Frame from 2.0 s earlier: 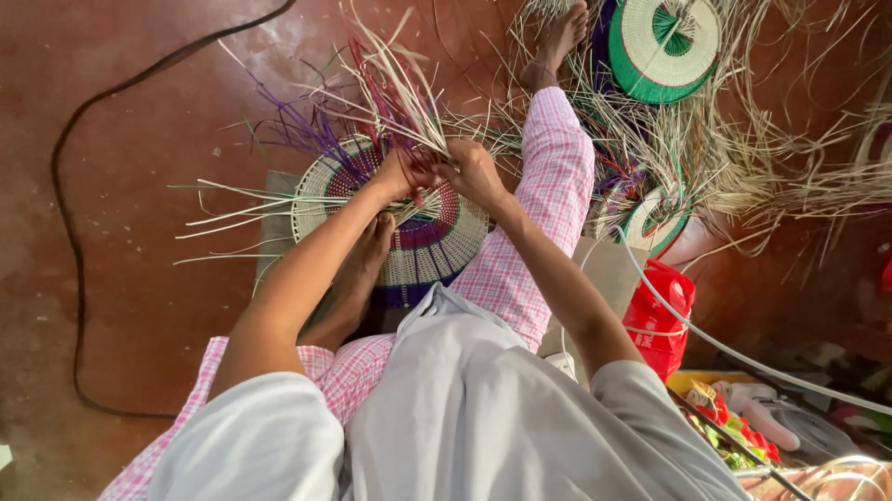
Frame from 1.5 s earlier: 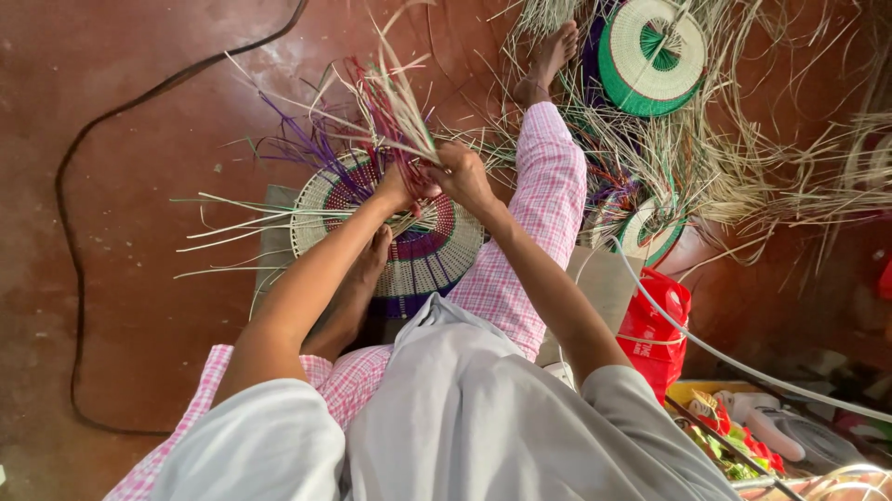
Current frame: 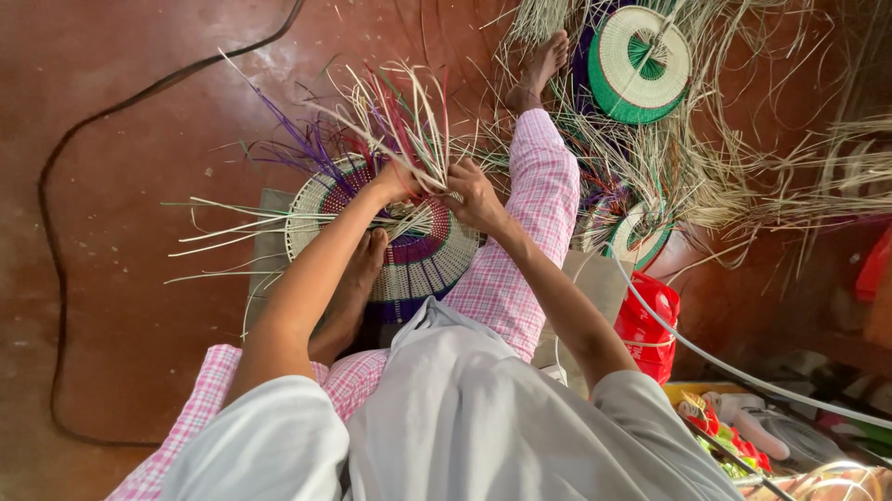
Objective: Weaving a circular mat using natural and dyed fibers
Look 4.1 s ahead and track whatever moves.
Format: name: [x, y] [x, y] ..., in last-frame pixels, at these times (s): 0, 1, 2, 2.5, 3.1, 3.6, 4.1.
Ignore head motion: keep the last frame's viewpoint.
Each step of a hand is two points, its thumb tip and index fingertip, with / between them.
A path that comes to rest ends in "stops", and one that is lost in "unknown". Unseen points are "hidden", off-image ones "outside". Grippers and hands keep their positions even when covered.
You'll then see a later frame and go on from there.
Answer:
left hand: [431, 189]/[428, 180] [442, 184]/[437, 183] [446, 187]/[432, 176] [450, 192]/[440, 189] [444, 194]/[435, 185] [437, 189]/[428, 180] [440, 183]/[429, 178]
right hand: [436, 198]/[449, 197] [427, 175]/[440, 176] [445, 192]/[455, 185] [447, 182]/[454, 184] [451, 180]/[456, 178] [445, 192]/[455, 191] [447, 186]/[450, 180]

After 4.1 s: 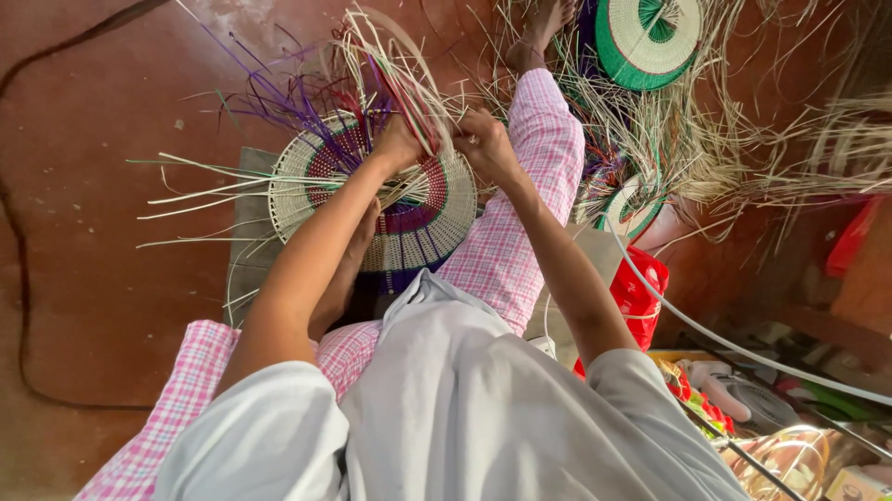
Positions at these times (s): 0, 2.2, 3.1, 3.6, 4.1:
left hand: [434, 143]/[422, 137] [406, 19]/outside [432, 127]/[431, 125] [441, 143]/[443, 145] [440, 135]/[443, 128]
right hand: [443, 147]/[448, 141] [593, 186]/[608, 164] [440, 131]/[439, 136] [484, 99]/[484, 115] [456, 119]/[453, 124]

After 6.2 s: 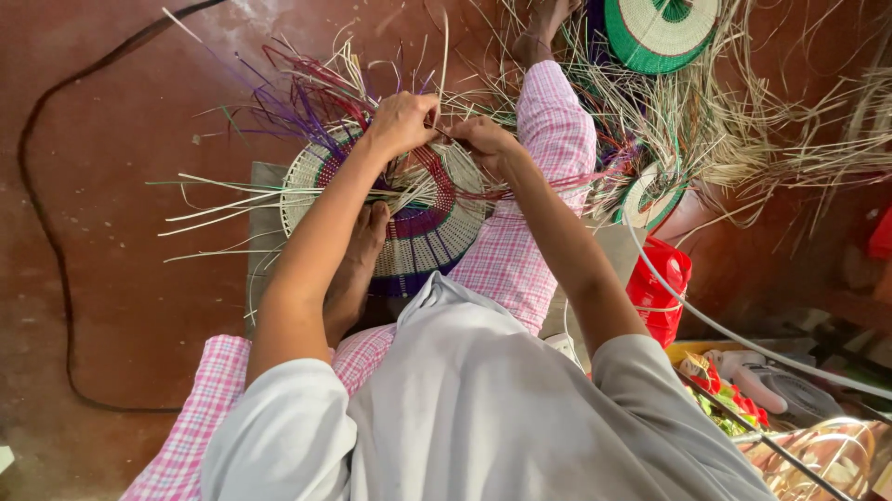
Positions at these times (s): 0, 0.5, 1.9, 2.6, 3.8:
partly woven cream, red and purple circular mat with loose fiber ends: [383, 199] [384, 199] [378, 196] [377, 194] [374, 180]
left hand: [433, 129]/[430, 122] [442, 133]/[419, 130] [370, 149]/[374, 155] [387, 253]/[378, 260] [414, 180]/[406, 196]
right hand: [447, 133]/[448, 136] [450, 107]/[458, 128] [409, 155]/[406, 153] [445, 102]/[439, 105] [473, 161]/[470, 152]

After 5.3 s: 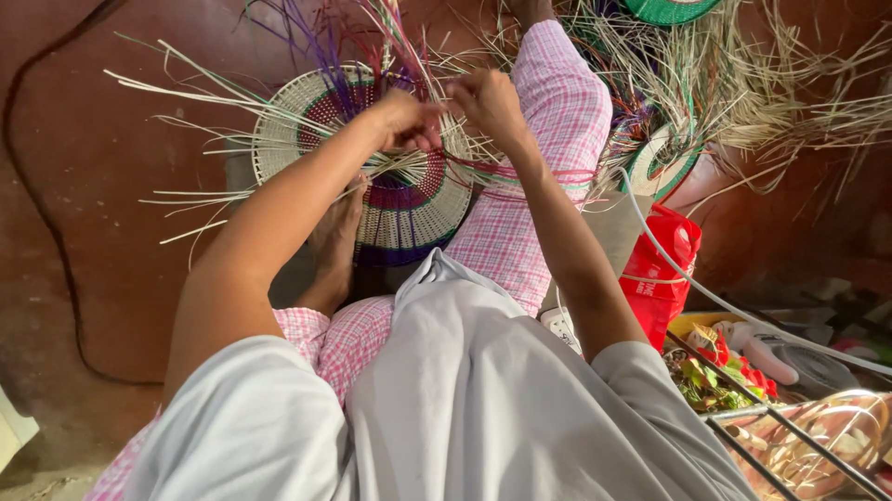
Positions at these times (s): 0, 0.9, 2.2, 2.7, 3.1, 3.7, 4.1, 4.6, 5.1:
right hand: [457, 91]/[453, 99] [475, 157]/[459, 125] [428, 141]/[435, 138] [432, 141]/[440, 134] [425, 137]/[440, 130] [438, 135]/[443, 135] [428, 120]/[438, 112] [435, 80]/[441, 70] [435, 108]/[442, 103]

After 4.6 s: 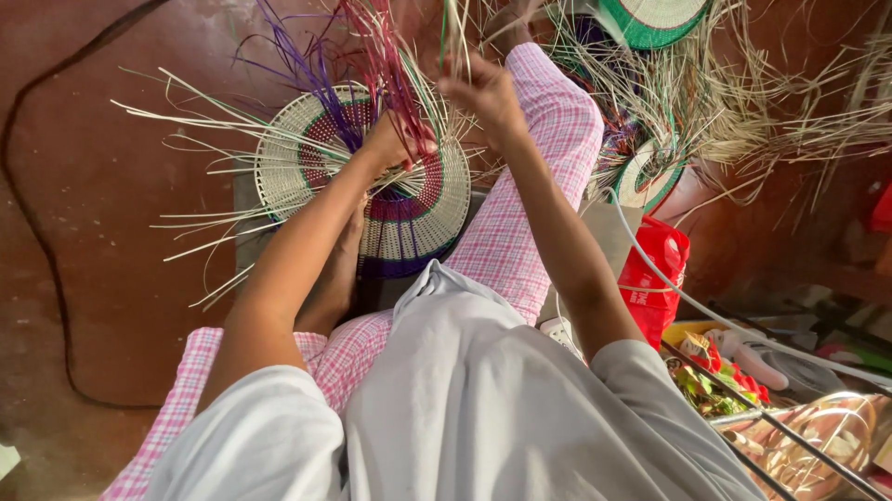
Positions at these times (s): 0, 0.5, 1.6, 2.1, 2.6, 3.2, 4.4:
right hand: [437, 98]/[442, 89] [435, 125]/[442, 120] [443, 131]/[445, 129] [445, 144]/[449, 139] [442, 139]/[453, 139] [446, 141]/[453, 134] [449, 113]/[449, 100]

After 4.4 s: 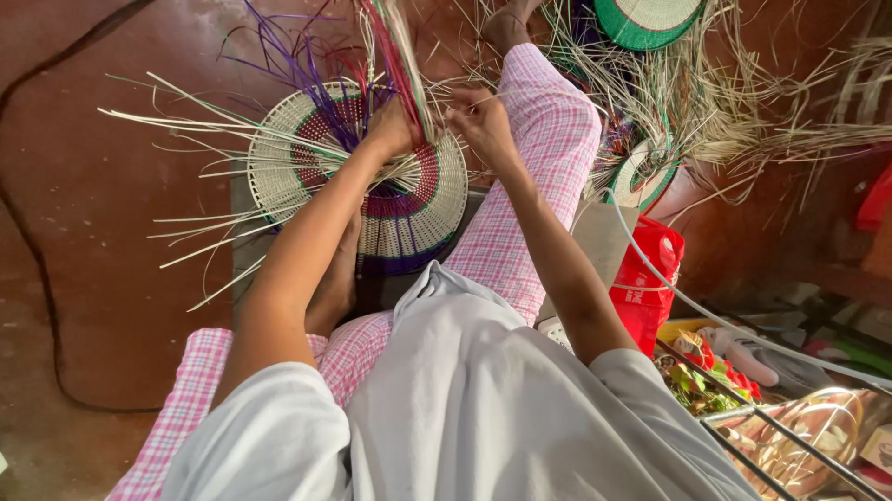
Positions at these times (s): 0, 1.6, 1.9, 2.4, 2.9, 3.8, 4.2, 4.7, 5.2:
right hand: [447, 113]/[447, 99] [585, 233]/[626, 212] [465, 143]/[476, 118] [562, 276]/[558, 284] [527, 254]/[494, 188] [566, 64]/[555, 59] [450, 122]/[450, 127] [458, 102]/[456, 118] [473, 67]/[471, 70]

